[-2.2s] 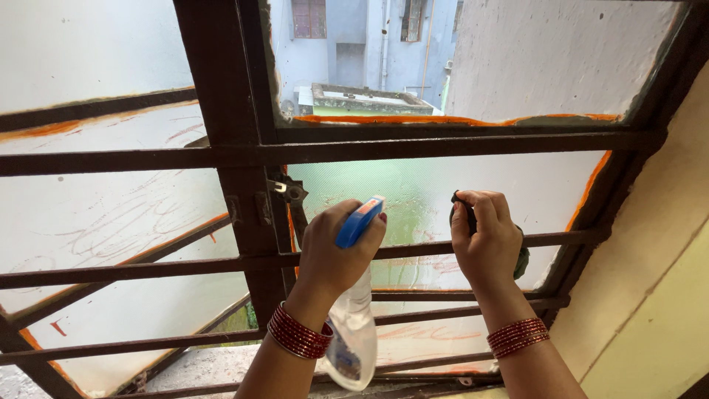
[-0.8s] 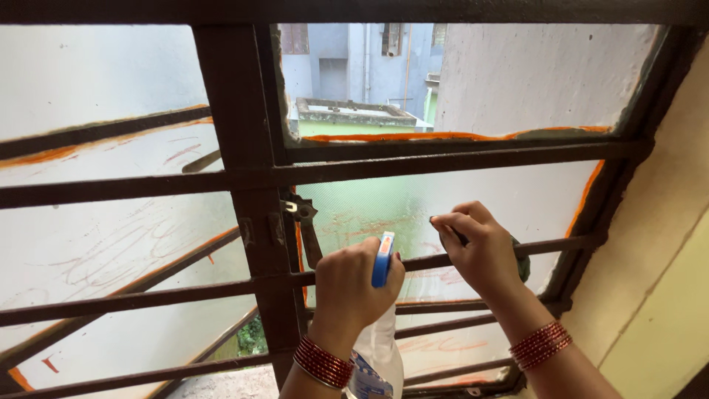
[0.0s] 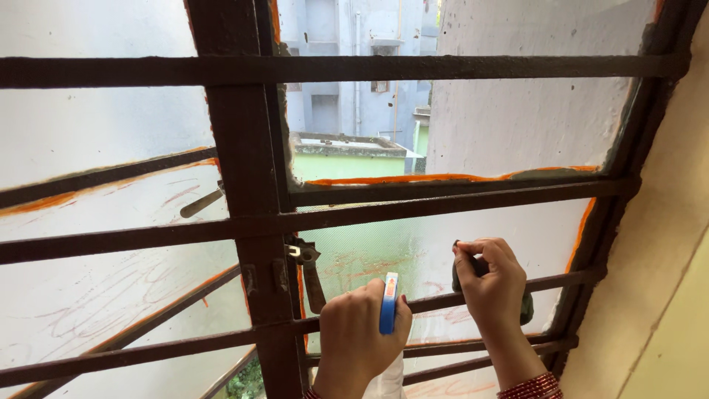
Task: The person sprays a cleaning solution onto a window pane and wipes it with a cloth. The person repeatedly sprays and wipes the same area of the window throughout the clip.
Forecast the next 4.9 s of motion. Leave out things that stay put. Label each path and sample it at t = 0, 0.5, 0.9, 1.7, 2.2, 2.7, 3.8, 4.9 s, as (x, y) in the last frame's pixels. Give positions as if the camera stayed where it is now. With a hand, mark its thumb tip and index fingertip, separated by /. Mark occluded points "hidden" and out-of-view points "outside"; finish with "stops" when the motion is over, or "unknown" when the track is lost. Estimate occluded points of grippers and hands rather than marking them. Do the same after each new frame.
clear spray bottle with blue nozzle: (388, 366) (389, 354) (392, 338) (395, 344) (389, 365) (406, 375) (384, 382) (401, 379)
dark green cloth: (524, 305) (522, 297) (519, 305) (526, 299) (522, 296) (518, 289) (452, 330) (474, 330)
left hand: (401, 298)/(383, 315) (398, 298)/(382, 313) (401, 301)/(385, 316) (402, 292)/(386, 307) (402, 293)/(385, 302) (411, 304)/(393, 319) (396, 297)/(381, 309) (405, 296)/(392, 285)
right hand: (455, 250)/(457, 249) (438, 272)/(434, 265) (461, 243)/(468, 245) (450, 256)/(451, 248) (436, 299)/(423, 269) (433, 305)/(420, 269) (441, 255)/(459, 258) (459, 254)/(463, 244)

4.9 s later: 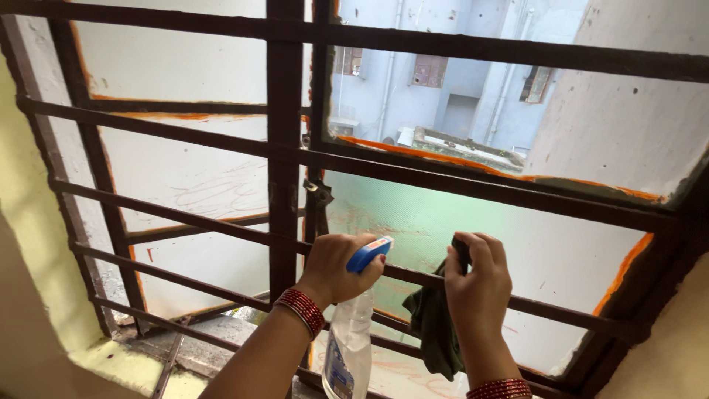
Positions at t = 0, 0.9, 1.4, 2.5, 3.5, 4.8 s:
clear spray bottle with blue nozzle: (351, 321) (362, 332) (342, 323) (346, 322) (350, 315) (344, 324)
dark green cloth: (434, 316) (441, 319) (433, 321) (543, 348) (536, 315) (484, 278)
left hand: (380, 259)/(379, 250) (390, 268)/(377, 277) (377, 261)/(366, 265) (378, 261)/(368, 264) (377, 262)/(373, 260) (376, 260)/(373, 256)
right hand: (449, 246)/(457, 238) (459, 254)/(459, 246) (463, 255)/(466, 252) (578, 281)/(586, 279) (592, 272)/(589, 227) (505, 248)/(488, 208)

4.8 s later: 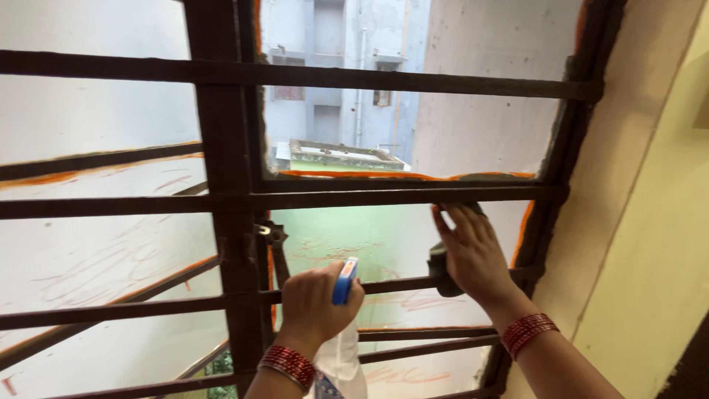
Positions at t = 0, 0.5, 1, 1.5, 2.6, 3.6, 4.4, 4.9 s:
dark green cloth: (445, 264) (490, 266) (513, 265) (488, 262) (469, 263) stops
left hand: (353, 278)/(345, 275) (354, 280)/(343, 279) (355, 278)/(343, 285) (353, 279)/(342, 285) (352, 280)/(339, 291) stops
right hand: (453, 236)/(435, 207) (516, 245)/(515, 209) (546, 243)/(539, 220) (434, 249)/(425, 232) (403, 261)/(381, 248) (408, 268)/(385, 255) (398, 226)/(400, 223) (389, 246)/(386, 240)

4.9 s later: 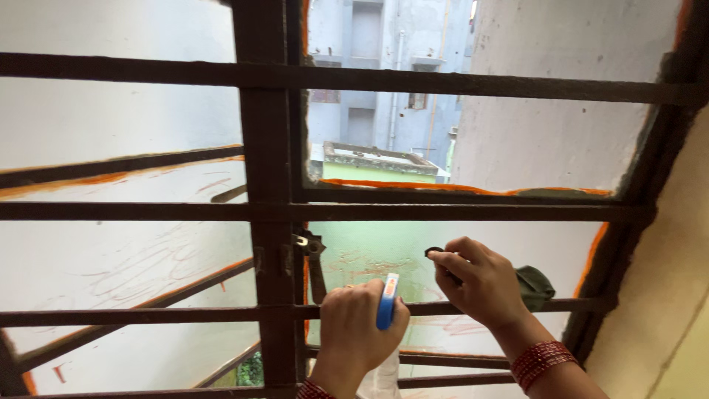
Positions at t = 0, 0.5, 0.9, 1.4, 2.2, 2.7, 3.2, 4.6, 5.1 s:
clear spray bottle with blue nozzle: (382, 368) (375, 363) (357, 369) (344, 387) (345, 398) (363, 388) (363, 392) (356, 393) (355, 395)
left hand: (398, 301)/(381, 314) (391, 276)/(384, 293) (367, 274)/(376, 289) (359, 295)/(366, 312) (364, 302)/(357, 323) (399, 309)/(379, 322) (397, 315)/(388, 303) (389, 322)/(384, 308) (387, 326)/(386, 314)
right hand: (436, 262)/(432, 257) (439, 261)/(438, 257) (437, 256)/(439, 255) (436, 256)/(438, 255) (435, 257)/(438, 255) (432, 255)/(432, 248) (426, 268)/(414, 253) (458, 247)/(443, 225) (428, 258)/(408, 246)

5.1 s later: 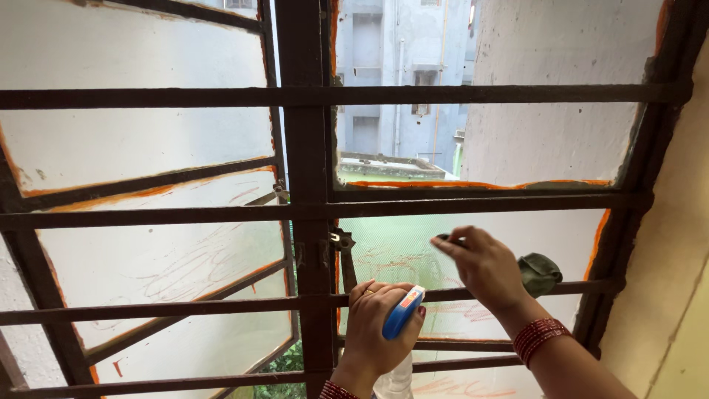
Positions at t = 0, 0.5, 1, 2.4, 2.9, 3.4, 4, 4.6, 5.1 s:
clear spray bottle with blue nozzle: (397, 370) (394, 368) (383, 358) (391, 353) (389, 353) (389, 358) (386, 360) (388, 367) (388, 366)
left hand: (421, 308)/(418, 298) (425, 306)/(414, 302) (429, 303)/(409, 289) (421, 267)/(415, 291) (419, 273)/(417, 294) (422, 289)/(418, 298) (424, 295)/(415, 297) (423, 301)/(412, 306) (421, 302)/(405, 310)
right hand: (450, 248)/(432, 238) (455, 250)/(449, 240) (448, 261)/(433, 245) (450, 248)/(446, 240) (448, 266)/(445, 264) (442, 262)/(436, 257) (430, 250)/(427, 246) (430, 254)/(426, 252) (457, 264)/(447, 261)

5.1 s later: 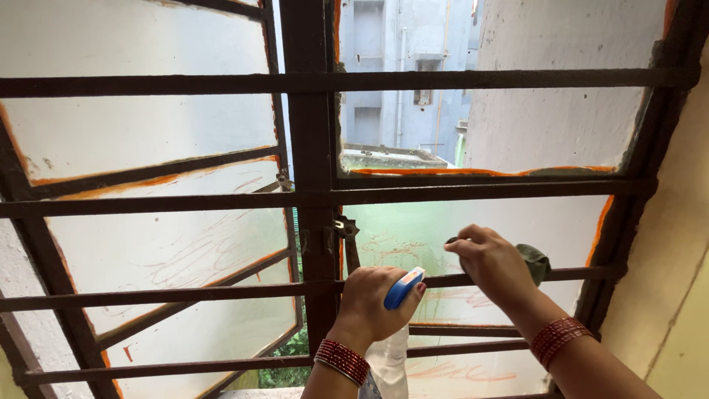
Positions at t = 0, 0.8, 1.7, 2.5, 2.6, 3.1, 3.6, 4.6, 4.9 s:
dark green cloth: (532, 264) (510, 269) (608, 265) (502, 268) (504, 268) (512, 269) (441, 263) (452, 272) (447, 272)
right hand: (458, 252)/(449, 248) (426, 249)/(421, 224) (555, 242)/(559, 214) (427, 232)/(405, 208) (429, 238)/(403, 213) (437, 229)/(410, 210) (418, 243)/(386, 231) (432, 248)/(401, 232) (419, 240)/(388, 227)

